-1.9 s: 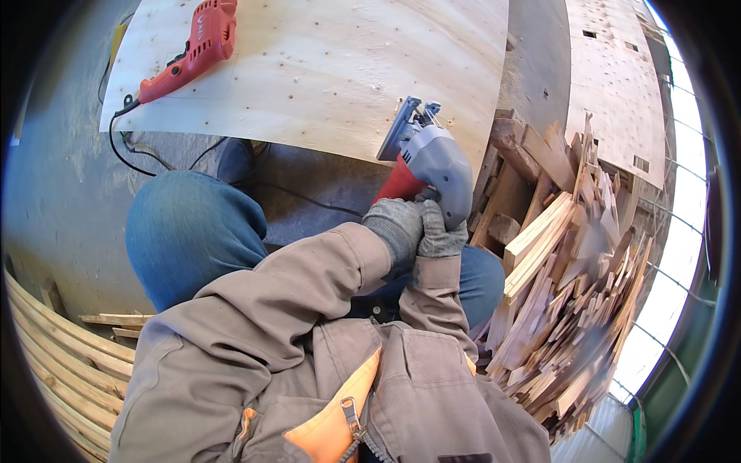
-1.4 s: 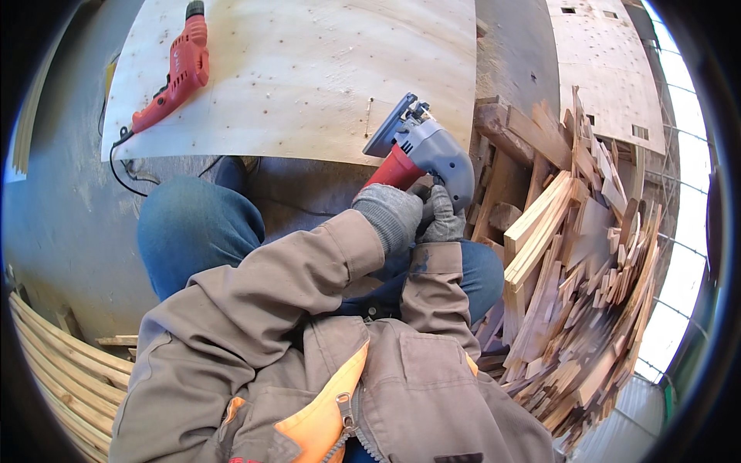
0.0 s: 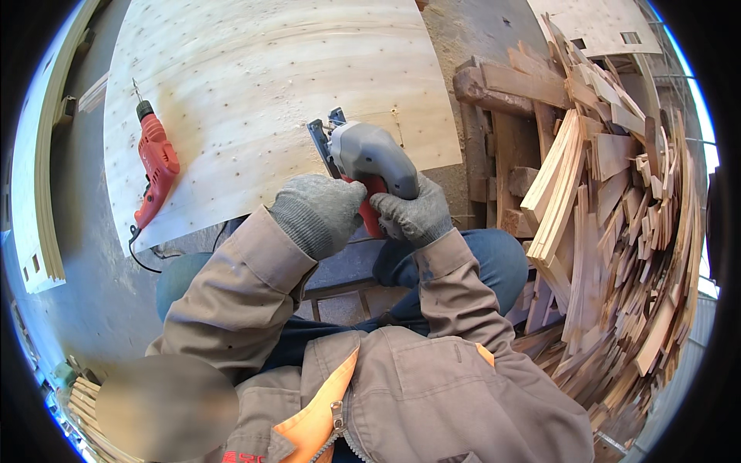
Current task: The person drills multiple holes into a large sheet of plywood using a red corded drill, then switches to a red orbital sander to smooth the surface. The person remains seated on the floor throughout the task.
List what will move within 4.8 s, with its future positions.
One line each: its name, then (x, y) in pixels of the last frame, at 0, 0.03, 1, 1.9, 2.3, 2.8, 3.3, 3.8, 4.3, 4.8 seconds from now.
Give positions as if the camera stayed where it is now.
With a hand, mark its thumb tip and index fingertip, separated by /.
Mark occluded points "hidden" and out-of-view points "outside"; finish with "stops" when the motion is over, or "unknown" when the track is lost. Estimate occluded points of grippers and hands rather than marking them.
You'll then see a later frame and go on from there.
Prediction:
red and gray jigsaw: (365, 164) (365, 164) (382, 167) (415, 139) (423, 137) (434, 135) (436, 134) (439, 134) (436, 134) (432, 133)
black jigsaw power cord: (320, 241) (320, 241) (320, 241) (420, 218) (390, 208) (378, 214) (414, 202) (364, 190) (338, 146) (406, 261)
left hand: (352, 217)/(347, 204) (352, 218)/(347, 205) (357, 218)/(354, 199) (372, 215)/(373, 202) (379, 274)/(372, 256) (364, 263)/(352, 227) (410, 246)/(408, 200) (345, 209)/(340, 202) (300, 168)/(296, 169) (383, 295)/(396, 249)
right hand: (372, 201)/(378, 179) (371, 202)/(378, 180) (399, 193)/(404, 173) (430, 146)/(436, 142) (436, 129)/(440, 133) (451, 122)/(452, 129) (459, 122)/(459, 124) (461, 114)/(458, 120) (460, 113)/(456, 120) (450, 113)/(450, 121)

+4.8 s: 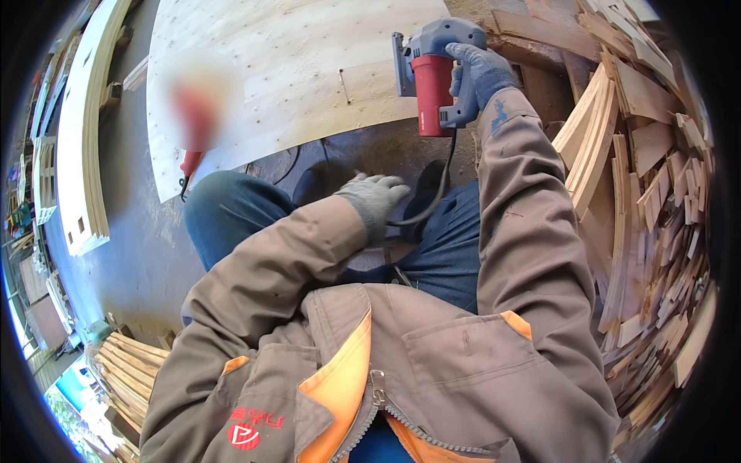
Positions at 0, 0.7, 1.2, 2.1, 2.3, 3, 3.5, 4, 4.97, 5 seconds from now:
red and gray jigsaw: (437, 69) (427, 66) (441, 44) (437, 49) (432, 45) (441, 46) (443, 46) (443, 46) (433, 46) (433, 46)
black jigsaw power cord: (426, 212) (461, 170) (380, 141) stops
left hand: (389, 237)/(406, 190) (403, 172)/(408, 160) (409, 165)/(410, 154) (410, 168)/(412, 154) (408, 171)/(411, 156) (404, 175)/(409, 158) (405, 176)/(407, 157) (404, 193)/(404, 176) (389, 173)/(388, 147) (387, 176)/(386, 149)
right hand: (451, 48)/(454, 57) (444, 59)/(450, 63) (461, 49)/(456, 35) (462, 52)/(457, 36) (459, 44)/(451, 33) (471, 46)/(462, 32) (473, 49)/(461, 31) (477, 50)/(463, 30) (470, 52)/(453, 31) (470, 52)/(454, 31)

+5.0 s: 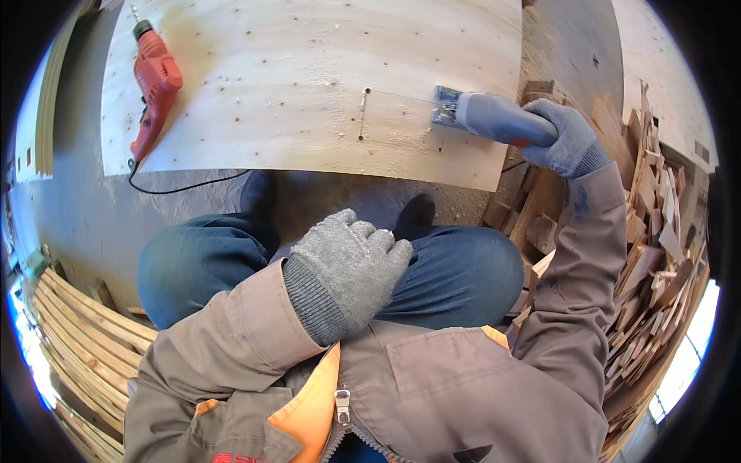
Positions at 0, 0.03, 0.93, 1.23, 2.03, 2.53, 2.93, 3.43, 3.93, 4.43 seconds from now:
left hand: (388, 285)/(396, 251) (385, 287)/(393, 251) (395, 319)/(398, 296) (410, 310)/(401, 289) (401, 286)/(402, 264) (403, 301)/(405, 284) (402, 298)/(402, 280) stops
right hand: (527, 153)/(522, 115) (527, 154)/(523, 116) (524, 139)/(520, 113) (524, 140)/(524, 115) (525, 143)/(526, 122) (527, 141)/(526, 118) (528, 139)/(526, 118) (525, 134)/(524, 116) stops

